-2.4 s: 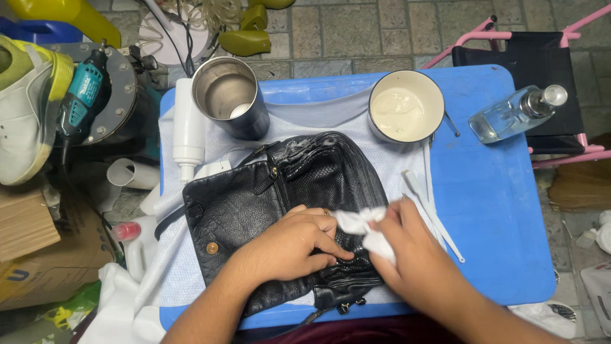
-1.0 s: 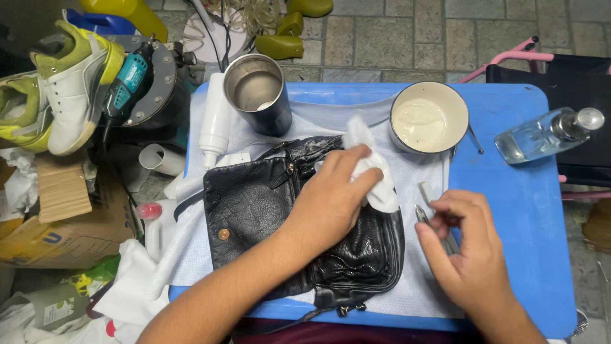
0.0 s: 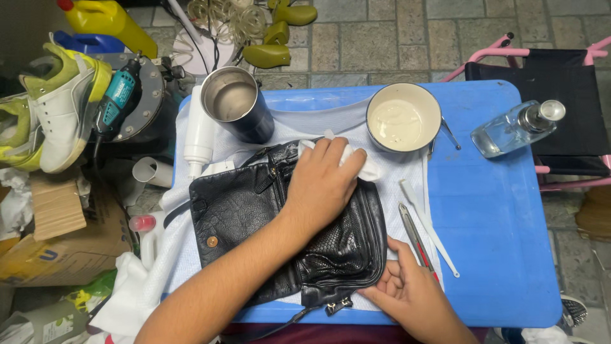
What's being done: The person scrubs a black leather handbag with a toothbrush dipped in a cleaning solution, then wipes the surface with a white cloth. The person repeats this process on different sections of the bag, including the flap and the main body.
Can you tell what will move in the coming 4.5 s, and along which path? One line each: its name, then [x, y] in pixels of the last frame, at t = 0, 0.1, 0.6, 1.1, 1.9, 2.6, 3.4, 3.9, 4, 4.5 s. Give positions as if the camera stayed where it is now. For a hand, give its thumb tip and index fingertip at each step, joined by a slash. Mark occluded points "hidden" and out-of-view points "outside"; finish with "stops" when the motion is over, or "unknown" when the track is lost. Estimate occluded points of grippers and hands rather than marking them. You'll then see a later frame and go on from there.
black leather handbag: [286, 229] [285, 223] [289, 230] [286, 224] [274, 251] [276, 247] [278, 239] [283, 244] stops
white wiping cloth: [351, 161] [366, 187] [357, 162] [372, 223] [264, 165] [264, 168] [297, 156] [305, 154] [299, 159] [302, 155]
red and silver utility knife: [418, 244] [418, 244] [420, 247] [432, 227] [413, 222] stops
white toothbrush: [428, 227] [428, 227] [428, 227] [427, 206] [410, 204] stops
left hand: [355, 180]/[361, 160] [365, 207]/[370, 186] [359, 184]/[359, 159] [376, 236]/[374, 201] [268, 188]/[258, 180] [274, 190]/[260, 172] [281, 203]/[258, 180] [282, 205]/[261, 181] [285, 205]/[264, 180] [288, 203]/[268, 179]
right hand: [365, 289]/[376, 236] [363, 291]/[373, 240] [416, 265]/[427, 253] [425, 234]/[442, 210] [272, 194]/[260, 166] [259, 192]/[260, 180] [308, 181]/[300, 158] [307, 173]/[313, 165] [302, 175]/[301, 166] [299, 176]/[300, 169]

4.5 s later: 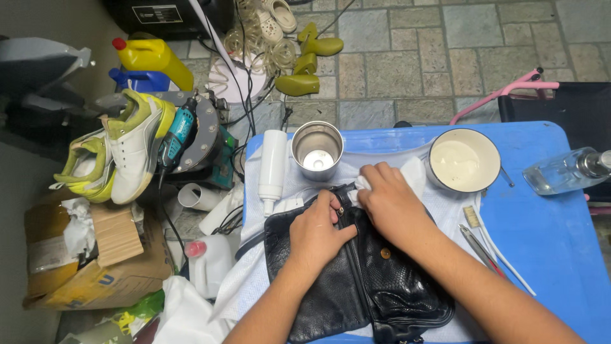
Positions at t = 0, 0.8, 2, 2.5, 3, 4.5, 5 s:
black leather handbag: [355, 266] [350, 248] [362, 256] [348, 246] [348, 257] stops
white wiping cloth: [368, 184] [423, 236] [381, 188] [472, 251] [370, 188] [349, 209] [341, 194]
left hand: [353, 230]/[334, 207] [423, 267]/[424, 221] [374, 204]/[377, 174] [416, 230]/[404, 207] [353, 216]/[353, 204] [351, 219]/[332, 189] [353, 216]/[319, 191]
right hand: [365, 204]/[365, 197] [431, 263]/[426, 226] [436, 264]/[430, 227] [469, 257]/[493, 231] [377, 204]/[364, 177] [366, 213]/[346, 198] [351, 199]/[340, 182]

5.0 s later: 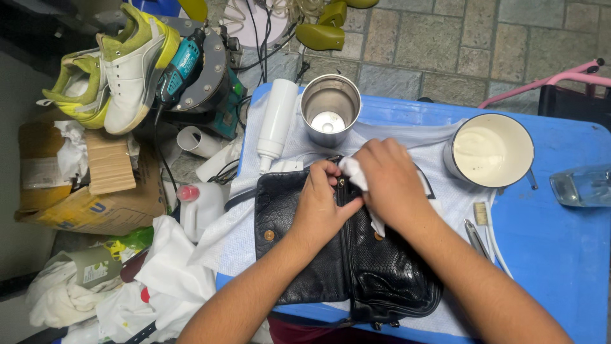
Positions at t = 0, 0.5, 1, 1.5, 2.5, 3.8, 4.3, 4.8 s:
black leather handbag: [347, 244] [346, 239] [355, 236] [357, 232] [356, 230] [361, 237] [361, 255] [362, 258]
white wiping cloth: [357, 176] [402, 233] [434, 247] [448, 257] [491, 296] [446, 305] [453, 337] [463, 328]
left hand: [364, 201]/[333, 168] [365, 200]/[343, 168] [366, 213]/[350, 183] [393, 266]/[378, 242] [384, 247]/[392, 245] [416, 291]/[411, 271] outside/[411, 342] outside
right hand: [366, 183]/[358, 163] [417, 273]/[386, 224] [433, 261]/[433, 236] [465, 277]/[454, 256] [490, 298]/[488, 274] [406, 307]/[450, 259] [422, 315]/[444, 267] [435, 318]/[453, 273]

